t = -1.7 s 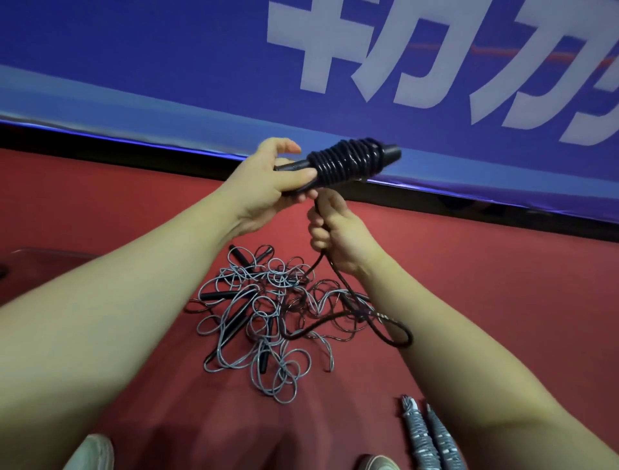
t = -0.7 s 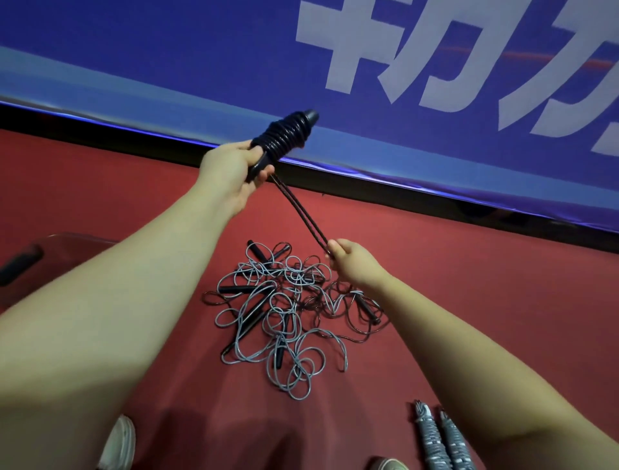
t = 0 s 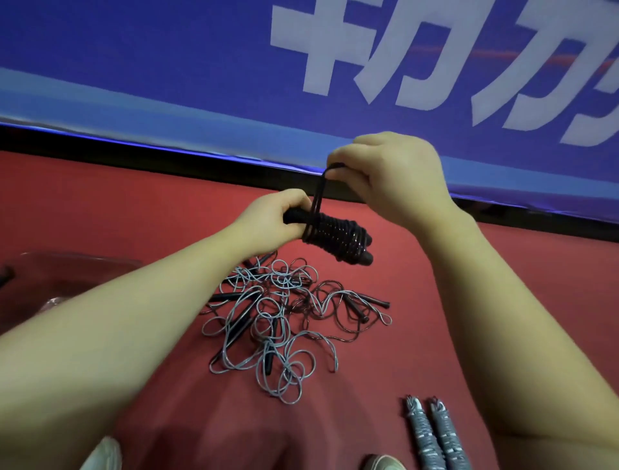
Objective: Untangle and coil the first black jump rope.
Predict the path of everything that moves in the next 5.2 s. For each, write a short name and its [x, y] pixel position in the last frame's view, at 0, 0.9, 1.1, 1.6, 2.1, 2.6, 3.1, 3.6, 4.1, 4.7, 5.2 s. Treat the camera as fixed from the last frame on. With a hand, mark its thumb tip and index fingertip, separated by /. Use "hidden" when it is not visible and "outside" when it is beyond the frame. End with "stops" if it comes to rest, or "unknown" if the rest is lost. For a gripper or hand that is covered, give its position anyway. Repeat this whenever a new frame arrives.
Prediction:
black jump rope: [334, 235] [343, 205] [330, 213] [288, 178] [328, 240] [322, 258] [319, 223] [310, 222] [304, 227] [289, 229] [295, 217]
left hand: [306, 230]/[312, 217] [327, 174]/[317, 174] [337, 196]/[338, 196] [301, 180]/[306, 174] [319, 256]/[351, 242] [321, 281]/[346, 249] [299, 232]/[318, 211] [287, 228]/[307, 210] [279, 235]/[296, 209] [270, 239]/[285, 215] [304, 229]/[316, 199]
right hand: [328, 165]/[331, 165] [380, 183]/[367, 200] [371, 173]/[359, 190] [340, 170]/[331, 189] [363, 233]/[355, 234] [345, 228]/[328, 228] [367, 212]/[363, 204] [365, 191]/[363, 209] [341, 223]/[315, 262] [314, 242]/[319, 249] [337, 225]/[322, 226]

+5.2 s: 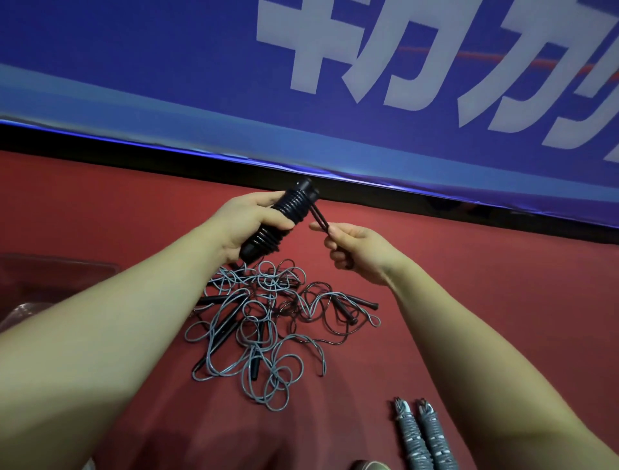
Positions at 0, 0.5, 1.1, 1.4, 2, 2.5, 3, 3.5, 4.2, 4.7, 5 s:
black jump rope: [280, 219] [315, 282] [307, 223] [310, 213] [332, 219] [328, 247] [317, 262] [312, 252] [312, 245] [312, 247] [312, 258]
left hand: [290, 232]/[302, 201] [301, 302]/[324, 276] [305, 246]/[314, 192] [296, 222]/[327, 176] [311, 222]/[350, 184] [311, 241]/[361, 222] [301, 259]/[355, 233] [297, 254]/[346, 235] [297, 247]/[338, 230] [296, 253]/[349, 213] [298, 264]/[334, 245]
right hand: [325, 228]/[309, 228] [334, 272]/[335, 267] [331, 211]/[329, 195] [343, 192]/[337, 191] [359, 204]/[359, 203] [352, 247]/[346, 238] [338, 264]/[343, 258] [335, 245]/[338, 237] [344, 240]/[340, 228] [343, 243]/[334, 229] [337, 252]/[344, 241]

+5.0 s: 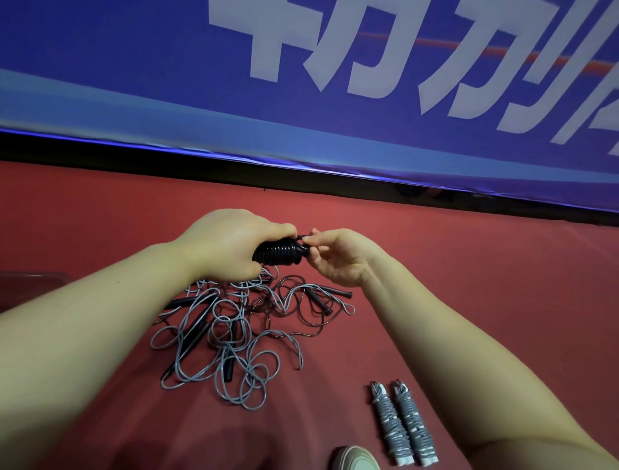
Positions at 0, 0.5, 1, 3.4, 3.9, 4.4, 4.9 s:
black jump rope: [277, 252] [269, 250] [273, 247] [239, 263] [235, 273] [233, 272] [239, 258]
right hand: [302, 244]/[309, 233] [296, 243]/[291, 235] [302, 236]/[295, 227] [265, 266]/[261, 260] [264, 276]/[257, 264] [275, 257]/[267, 253] [302, 247]/[292, 243]

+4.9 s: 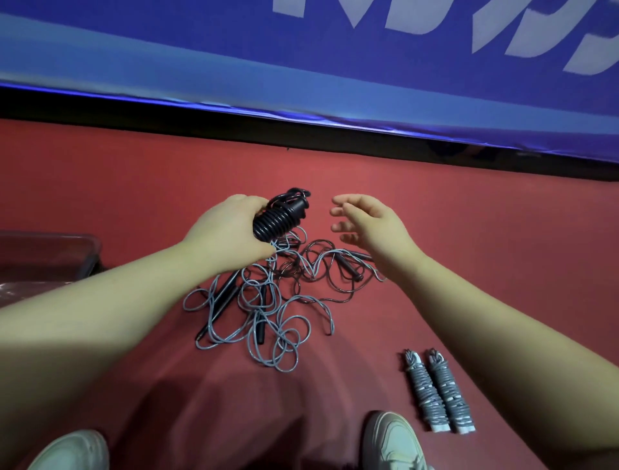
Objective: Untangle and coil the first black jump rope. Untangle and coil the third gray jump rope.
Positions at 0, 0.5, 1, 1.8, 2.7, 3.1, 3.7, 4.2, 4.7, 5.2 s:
black jump rope: [276, 219] [353, 273] [410, 351] [389, 388] stops
gray jump rope with black handles: [257, 305] [257, 305] [257, 305] [257, 305] [250, 181] [249, 60] [226, 171] [233, 143] [221, 152] [216, 169]
left hand: [274, 245]/[274, 207] [354, 267]/[354, 266] [406, 349]/[396, 345] [336, 357]/[326, 364] [273, 233]/[276, 228] [283, 187]/[273, 123] [271, 85]/[267, 96] [236, 14]/[222, 4] [252, 195]/[263, 204] [238, 135]/[237, 153]
right hand: [343, 207]/[333, 202] [370, 261]/[362, 249] [420, 335]/[407, 323] [368, 337]/[362, 329] [298, 128]/[289, 139] outside [314, 219]/[299, 192] [233, 206]/[220, 210] [312, 32]/[296, 33] [338, 116]/[303, 151]

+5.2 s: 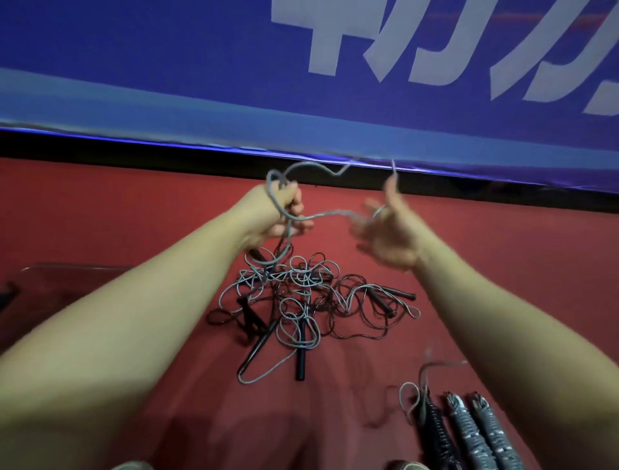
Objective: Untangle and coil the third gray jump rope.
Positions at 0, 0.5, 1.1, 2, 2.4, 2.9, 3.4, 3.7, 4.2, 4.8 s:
gray jump rope with black handles: [288, 218] [286, 233] [251, 287] [297, 257] [305, 265] [293, 267] [303, 274] [297, 280] [321, 263] [284, 282]
left hand: [299, 185]/[300, 201] [311, 170]/[311, 185] [294, 198]/[284, 205] [291, 273]/[293, 263] [295, 260]/[304, 268] [297, 286]/[301, 274] [305, 297]/[307, 306] [306, 261]/[312, 271] [316, 209]/[322, 219] [256, 259]/[257, 248]
right hand: [388, 170]/[352, 198] [406, 209]/[367, 188] [245, 326]/[258, 274] [331, 188]/[321, 178] [336, 197]/[319, 175] [336, 175]/[321, 178] [354, 161]/[333, 157] [364, 200]/[334, 215] [313, 298]/[297, 283] [292, 286]/[284, 286]

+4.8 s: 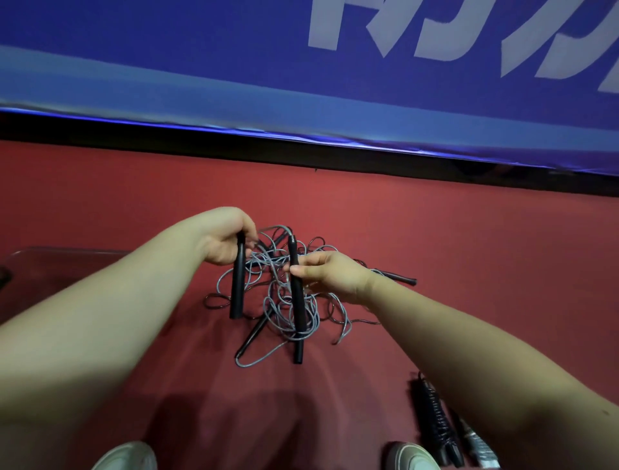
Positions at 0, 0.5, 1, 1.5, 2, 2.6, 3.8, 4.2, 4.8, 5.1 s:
gray jump rope with black handles: [280, 266] [269, 277] [268, 281] [273, 280] [300, 233] [291, 229] [272, 195] [274, 203] [280, 255] [276, 279]
left hand: [251, 242]/[252, 231] [277, 248]/[285, 246] [287, 260]/[295, 261] [282, 274]/[294, 272] [306, 220]/[307, 211] [286, 213]/[294, 210] [246, 192]/[251, 184] [250, 202]/[260, 197] [247, 210]/[260, 210] [293, 273]/[302, 273]
right hand: [289, 271]/[280, 270] [277, 264]/[278, 269] [307, 222]/[303, 227] [298, 233]/[307, 250] [313, 193]/[314, 213] [300, 204]/[290, 219] [308, 194]/[304, 214] [311, 196]/[310, 215] [309, 225]/[318, 241] [300, 241]/[303, 251]

